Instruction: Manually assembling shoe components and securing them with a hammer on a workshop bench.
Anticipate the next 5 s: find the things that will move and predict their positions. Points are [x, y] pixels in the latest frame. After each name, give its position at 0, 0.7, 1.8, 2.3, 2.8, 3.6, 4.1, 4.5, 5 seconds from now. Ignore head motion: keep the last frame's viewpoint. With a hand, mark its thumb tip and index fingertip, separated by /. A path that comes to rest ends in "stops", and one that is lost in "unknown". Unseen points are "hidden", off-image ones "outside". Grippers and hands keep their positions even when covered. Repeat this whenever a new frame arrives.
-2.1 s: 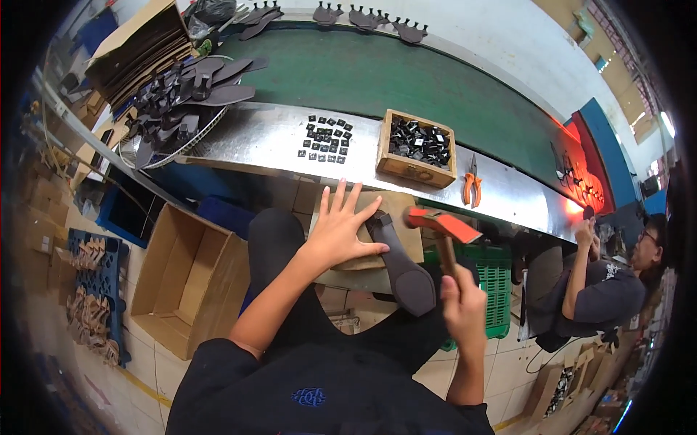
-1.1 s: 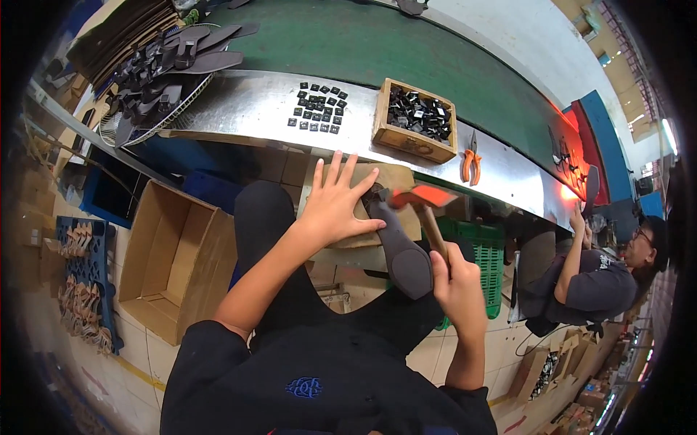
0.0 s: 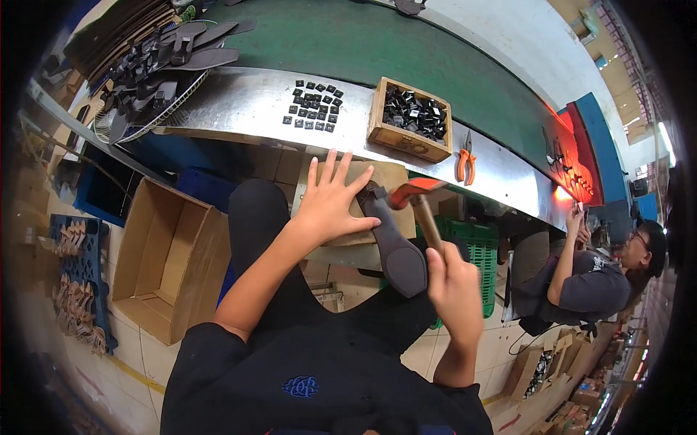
red-headed hammer with wooden handle: [423, 213] [456, 207] [472, 205] [480, 204] [458, 191] [378, 217] stops
dark heeled shoe sole: hidden hidden [394, 243] [393, 243] [393, 255] [382, 371] [371, 319] [494, 293] [474, 276]
right hand: [445, 255]/[446, 251] [461, 254]/[460, 255] [473, 257]/[470, 250] [470, 255]/[465, 250] [463, 233]/[458, 229] [417, 315]/[379, 302] [404, 328]/[380, 296] [502, 295]/[501, 288] [520, 192]/[527, 195]

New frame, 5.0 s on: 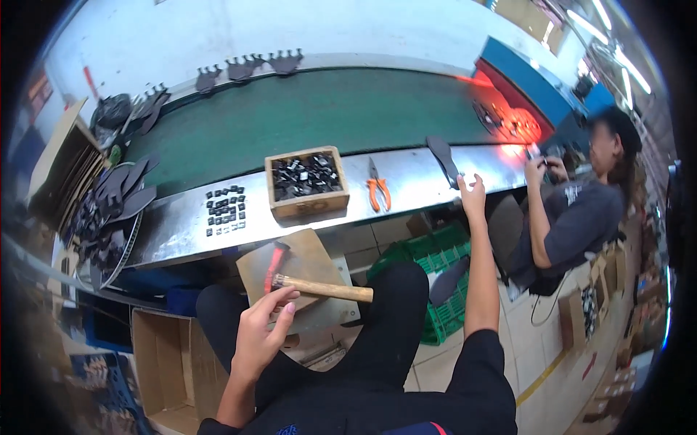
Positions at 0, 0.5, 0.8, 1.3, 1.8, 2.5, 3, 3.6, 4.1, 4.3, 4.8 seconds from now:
red-headed hammer with wooden handle: [302, 285] [302, 285] [302, 285] [364, 277] [405, 309] [401, 263] [350, 264] [336, 260] [334, 255] [343, 256] [338, 231]
dark heeled shoe sole: [444, 160] [351, 155] [256, 314] [288, 308] [288, 280] [288, 280] [288, 280] [288, 280] [288, 280] [288, 280] [299, 297]
small black heel tip with pin: hidden hidden hidden hidden hidden [315, 222] [295, 288] [291, 284] [296, 280] [305, 286] [304, 249]
left hand: [288, 308]/[287, 291] [284, 279]/[248, 235] [265, 333]/[231, 281] [275, 263]/[264, 238] [299, 179]/[298, 171] [307, 231]/[307, 223] [288, 294]/[284, 279] [282, 287]/[292, 281] [288, 288]/[304, 282] [298, 291]/[309, 283] [286, 250]/[279, 238]
right hand: [454, 182]/[464, 179] [398, 156]/[373, 141] [282, 314]/[257, 284] [366, 304]/[375, 293] [385, 313]/[393, 326] [369, 270]/[362, 255] [303, 297]/[300, 281] [293, 293]/[296, 277] [292, 290]/[297, 271] [302, 293]/[310, 278] [310, 255]/[308, 247]

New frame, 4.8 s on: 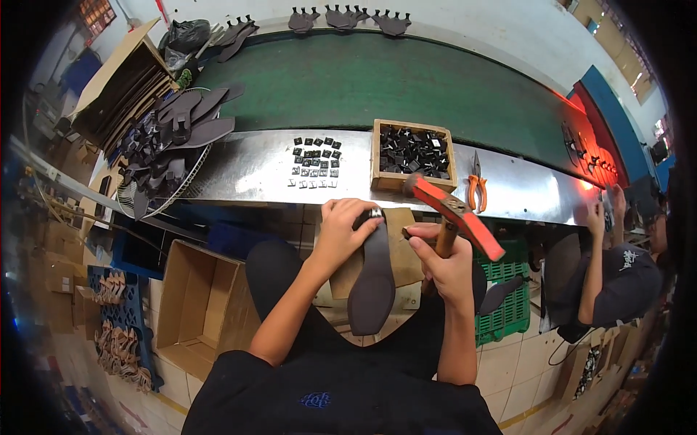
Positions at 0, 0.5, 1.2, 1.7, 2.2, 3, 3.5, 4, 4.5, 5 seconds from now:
red-headed hammer with wooden handle: [451, 226] [398, 223] [424, 245] [414, 254] [442, 274] [413, 238] [390, 262] stops
dark heeled shoe sole: [374, 274] [381, 288] [380, 291] [380, 292] [382, 291] [386, 324] [377, 388] [369, 424] [372, 426] [379, 413]
small black heel tip with pin: [407, 233] [380, 231] [379, 233] [381, 235] [383, 234] [391, 279] [391, 338] [415, 402] [414, 401] [419, 368]
left hand: [378, 224]/[374, 209] [379, 245]/[376, 229] [377, 245]/[378, 229] [375, 244]/[378, 228] [380, 261]/[351, 199] [385, 291]/[382, 278] [387, 360]/[378, 358] [395, 414]/[405, 426] [394, 415]/[392, 425] [404, 386]/[411, 393]
right hand: [413, 241]/[412, 232] [390, 239]/[389, 224] [424, 281]/[427, 251] [412, 289]/[418, 250] [428, 295]/[431, 263] [422, 263]/[424, 236] [397, 344]/[383, 325] [410, 417]/[406, 386] [413, 412]/[412, 384] [424, 383]/[403, 360]

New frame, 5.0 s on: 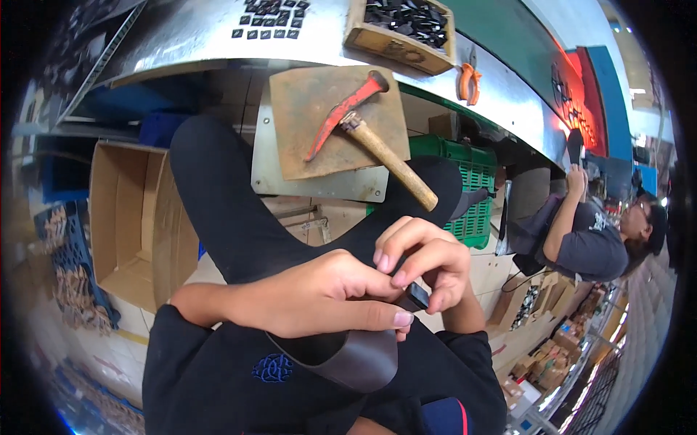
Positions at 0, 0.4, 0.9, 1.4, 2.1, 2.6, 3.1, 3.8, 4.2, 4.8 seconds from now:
red-headed hammer with wooden handle: [367, 136] [367, 136] [367, 136] [393, 125] [594, 270] [439, 126] [431, 93] [356, 138] stops
dark heeled shoe sole: [357, 355] [369, 344] [359, 339] [351, 310] [362, 170] [359, 168] [350, 206] [353, 320] [373, 292] [339, 210]
small black heel tip with pin: [417, 296] [407, 276] [398, 266] [386, 226] [356, 97] [356, 91] [355, 148] [365, 233] [371, 214] [292, 99]
left hand: [400, 323]/[404, 331] [398, 303]/[401, 311] [391, 289]/[398, 306] [383, 247]/[396, 248] [349, 128]/[348, 86] [350, 136]/[349, 84] [350, 176]/[360, 153] [364, 266]/[336, 270] [371, 239]/[357, 257] [306, 121]/[291, 133]
right hand: [428, 320]/[392, 280] [433, 282]/[384, 262] [445, 270]/[383, 238] [411, 166]/[417, 146] [508, 251]/[508, 207] [426, 178]/[434, 159] [435, 143]/[457, 112] [375, 243]/[363, 214] [382, 211]/[381, 203] [387, 201]/[351, 189]

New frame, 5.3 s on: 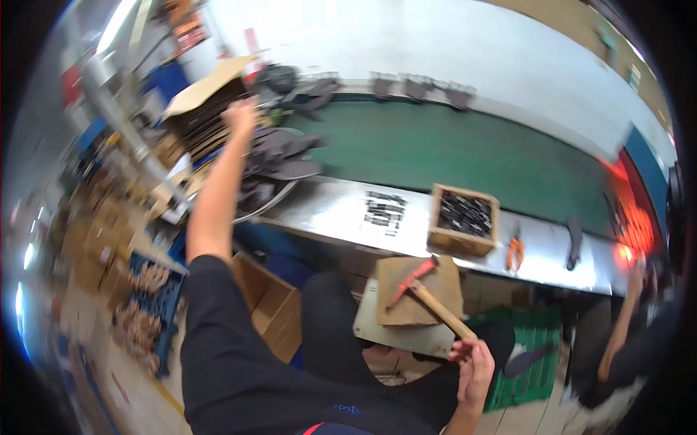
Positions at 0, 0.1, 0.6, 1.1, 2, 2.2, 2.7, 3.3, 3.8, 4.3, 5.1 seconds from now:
left hand: [252, 99]/[247, 106] [239, 114]/[229, 116] [301, 176]/[299, 168] [381, 268]/[391, 259] [337, 349]/[347, 350] [356, 342]/[365, 343] [374, 322]/[380, 323] [390, 308]/[393, 308] [336, 327]/[338, 327] [273, 312]/[271, 301] [322, 347]/[320, 311]
right hand: [478, 346]/[465, 340] [479, 343]/[467, 339] [480, 300]/[470, 297] [440, 301]/[431, 294] [498, 338]/[494, 329] [499, 344]/[496, 334] [495, 341]/[493, 331] [496, 341]/[493, 333] [504, 341]/[503, 331] [510, 335]/[509, 325] [508, 341]/[508, 330]

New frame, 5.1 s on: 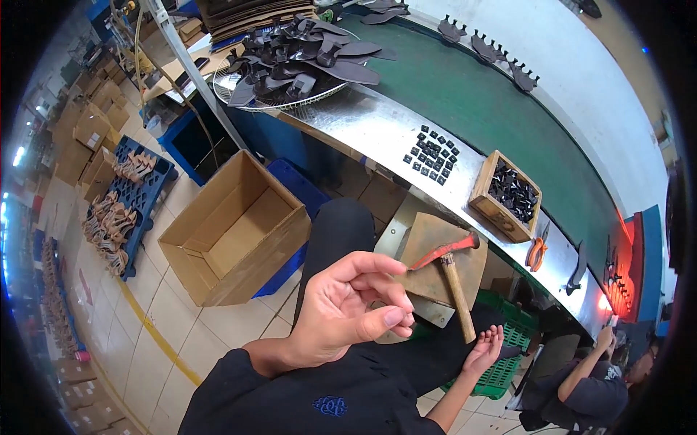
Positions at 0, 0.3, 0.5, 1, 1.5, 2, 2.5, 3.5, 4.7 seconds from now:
dark heeled shoe sole: [578, 268] [578, 268] [578, 268] [578, 268] [578, 268] [578, 268] [578, 268] [578, 268] [338, 240]
left hand: [394, 315]/[396, 261] [395, 365]/[409, 300] [391, 399]/[403, 347] [385, 367]/[358, 351] [372, 227]/[366, 215] [362, 214]/[364, 216] [365, 225]/[364, 216] [402, 210]/[423, 219] [447, 344]/[432, 283]
right hand: [498, 337]/[500, 325] [497, 335]/[500, 324] [498, 334]/[501, 322] [488, 332]/[491, 320] [445, 283]/[459, 279] [453, 273]/[447, 281] [450, 287]/[444, 291] [475, 304]/[476, 301] [449, 313]/[469, 300]

